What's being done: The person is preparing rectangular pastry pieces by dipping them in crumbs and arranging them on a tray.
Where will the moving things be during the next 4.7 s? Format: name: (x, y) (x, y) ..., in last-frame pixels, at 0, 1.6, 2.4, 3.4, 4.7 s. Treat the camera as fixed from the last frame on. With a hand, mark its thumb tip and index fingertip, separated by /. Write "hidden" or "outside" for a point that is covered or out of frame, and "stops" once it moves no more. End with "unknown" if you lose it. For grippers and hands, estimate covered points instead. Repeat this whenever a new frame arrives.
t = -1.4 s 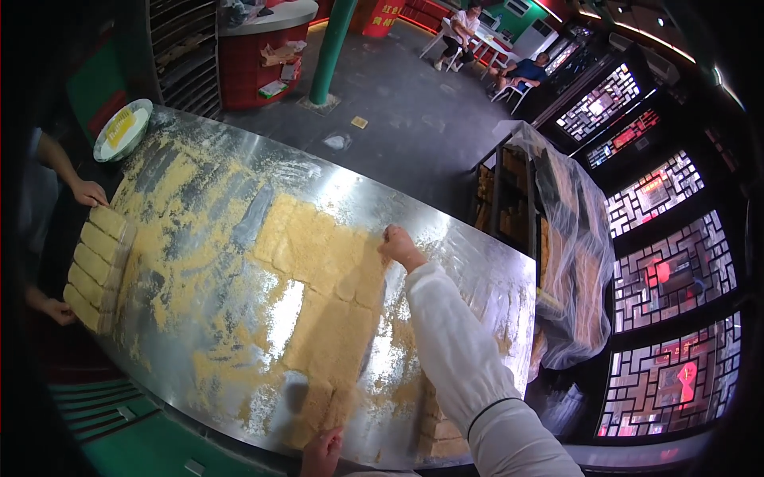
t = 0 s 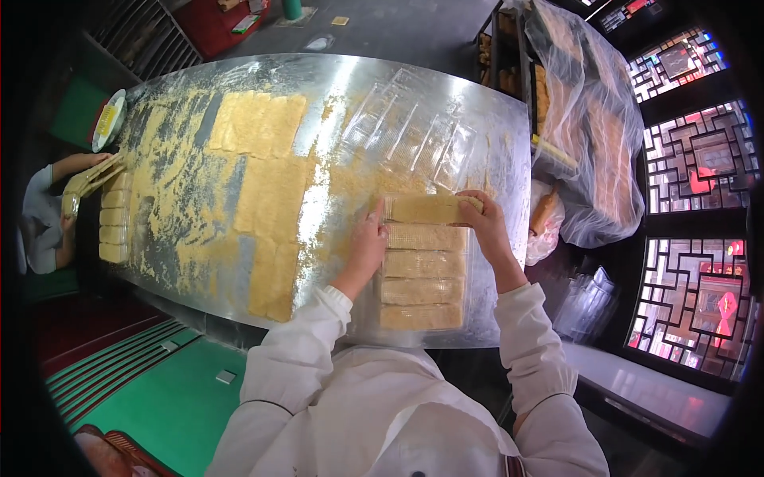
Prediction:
crumb-coated pastry strip: (289, 200) (289, 200) (306, 198) (407, 201) (437, 231)
left hand: (387, 229)/(379, 200) (412, 243)/(402, 202) (315, 297)/(316, 277) (367, 279)/(368, 256) (410, 260)/(405, 223)
right hand: (463, 202)/(458, 197) (451, 232)/(465, 203) (309, 174)/(316, 160) (416, 202)/(421, 188) (466, 232)/(473, 216)

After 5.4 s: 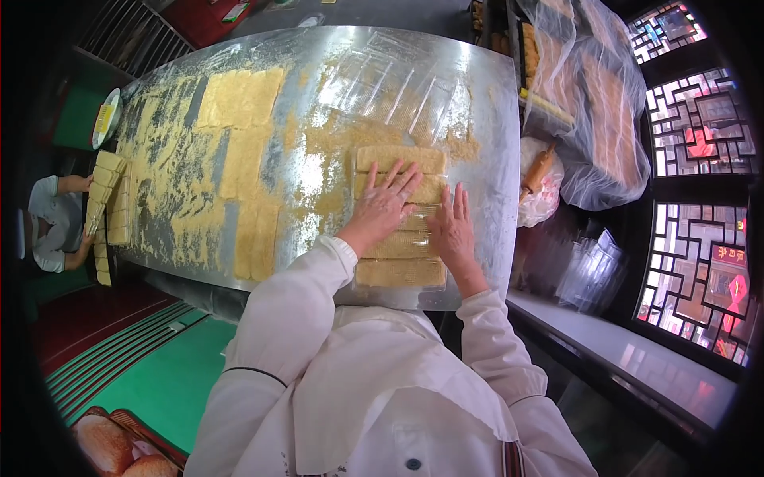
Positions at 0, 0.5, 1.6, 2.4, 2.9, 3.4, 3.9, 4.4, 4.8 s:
crumb-coated pastry strip: (267, 98) (267, 98) (274, 98) (260, 103) (375, 158) (403, 221) (396, 216) (407, 217) (403, 217)
left hand: (415, 208)/(421, 173) (400, 193)/(393, 155) (288, 257)/(286, 240) (268, 245)/(267, 230) (337, 242)/(336, 221) (360, 230)/(358, 206) (364, 230)/(357, 205) (390, 244)/(382, 205) (389, 250)/(373, 207)
right hand: (433, 218)/(448, 188) (407, 218)/(429, 180) (292, 100)/(300, 85) (274, 94)/(279, 82) (404, 157)/(404, 142) (435, 220)/(431, 213) (418, 208)/(412, 201) (455, 211)/(459, 199) (436, 233)/(446, 205)

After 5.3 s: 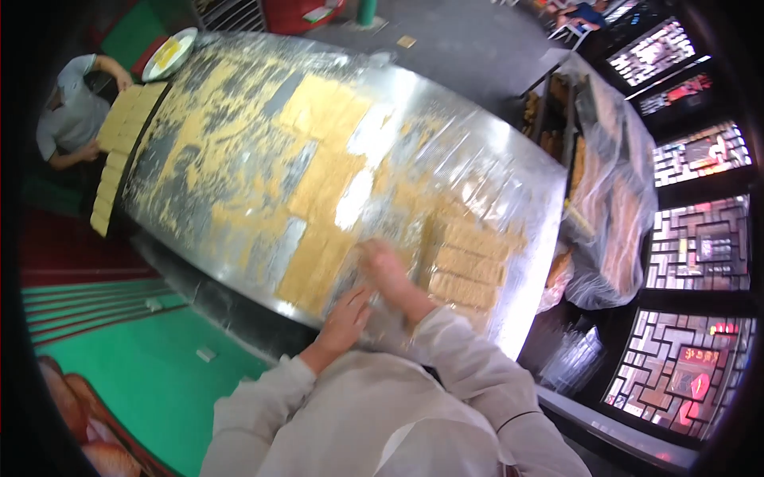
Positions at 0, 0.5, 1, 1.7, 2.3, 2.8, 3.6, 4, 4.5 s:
crumb-coated pastry strip: (328, 274) (325, 270) (326, 266) (464, 251) (461, 313) (453, 312) (446, 308) (448, 312) (444, 314)
left hand: (366, 313)/(370, 292) (325, 310)/(328, 293) (324, 302)/(327, 291) (362, 308)/(369, 293) (408, 309)/(410, 283) (404, 308)/(409, 286) (405, 311)/(407, 283) (422, 333)/(434, 302) (425, 333)/(439, 302)
right hand: (362, 268)/(359, 248) (332, 253)/(337, 242) (331, 259)/(334, 247) (466, 248)/(468, 238) (492, 314)/(490, 308) (481, 314)/(477, 311) (464, 311)/(466, 300) (458, 323)/(465, 309) (442, 327)/(457, 307)

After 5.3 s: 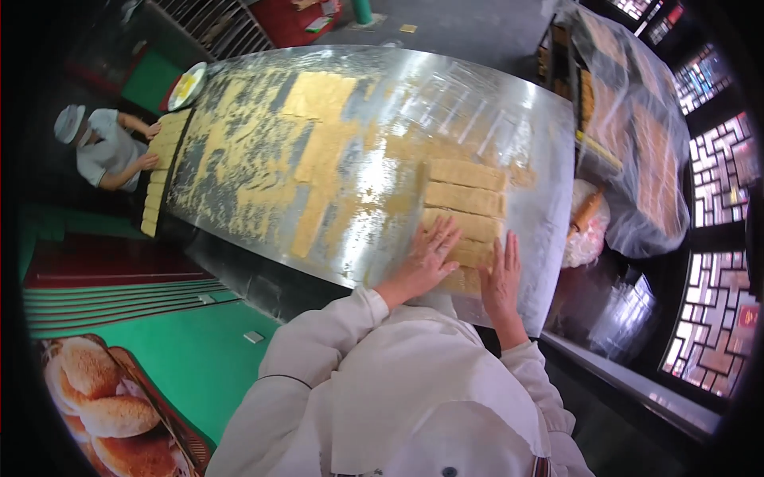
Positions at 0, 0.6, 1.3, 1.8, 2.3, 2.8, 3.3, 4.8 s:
crumb-coated pastry strip: (310, 221) (310, 221) (320, 208) (309, 227) (347, 170) (476, 248) (458, 279) (461, 277)
left hand: (452, 264)/(455, 229) (307, 221)/(306, 213) (334, 220)/(331, 209) (303, 210)/(299, 201) (184, 207)/(179, 202) (172, 415)/(153, 407) outside (434, 292)/(435, 254)
right hand: (480, 266)/(496, 238) (342, 211)/(349, 200) (336, 215)/(340, 187) (319, 220)/(329, 205) (369, 183)/(379, 175) (497, 252)/(507, 248) (482, 288)/(483, 278) (491, 284)/(499, 270)

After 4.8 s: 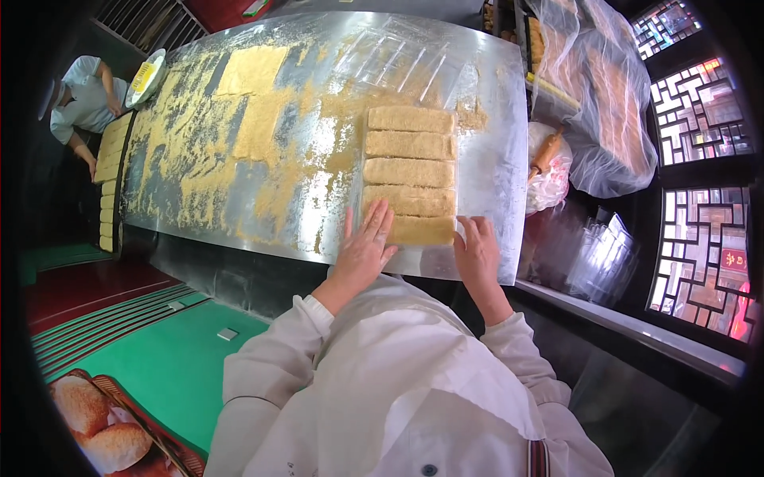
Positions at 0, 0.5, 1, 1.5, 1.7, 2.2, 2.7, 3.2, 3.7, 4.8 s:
left hand: (393, 252)/(389, 210) (412, 249)/(419, 209) (410, 226)/(405, 184) (414, 222)/(399, 179) (421, 217)/(412, 176) (352, 204)/(353, 196) (369, 218)/(374, 200) (363, 239)/(367, 224) (258, 233)/(260, 218) (221, 130)/(241, 120)
right hand: (454, 236)/(461, 220) (453, 245)/(463, 213) (436, 233)/(456, 193) (438, 188)/(452, 153) (464, 194)/(480, 165) (460, 206)/(480, 189) (472, 216)/(487, 200) (467, 224)/(481, 208) (405, 207)/(423, 184) (260, 139)/(274, 123)

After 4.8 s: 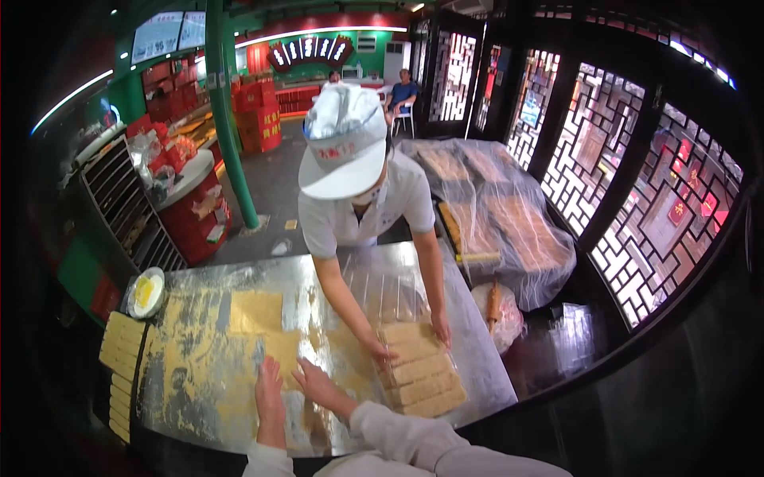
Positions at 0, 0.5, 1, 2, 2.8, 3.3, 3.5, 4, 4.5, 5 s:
left hand: (265, 368)/(275, 358) (299, 405)/(293, 389) (182, 433)/(168, 428) (204, 385)/(194, 370) (179, 391)/(178, 384) (215, 408)/(214, 397) (229, 395)/(235, 390) (259, 360)/(274, 359) (338, 394)/(347, 392) (391, 394)/(394, 397)
right hand: (295, 373)/(299, 359) (335, 388)/(333, 371) (313, 410)/(307, 397) (245, 431)/(243, 418) (218, 431)/(213, 406) (313, 441)/(310, 418) (329, 412)/(335, 393) (320, 393)/(331, 381) (440, 382)/(446, 377) (453, 369)/(455, 372)

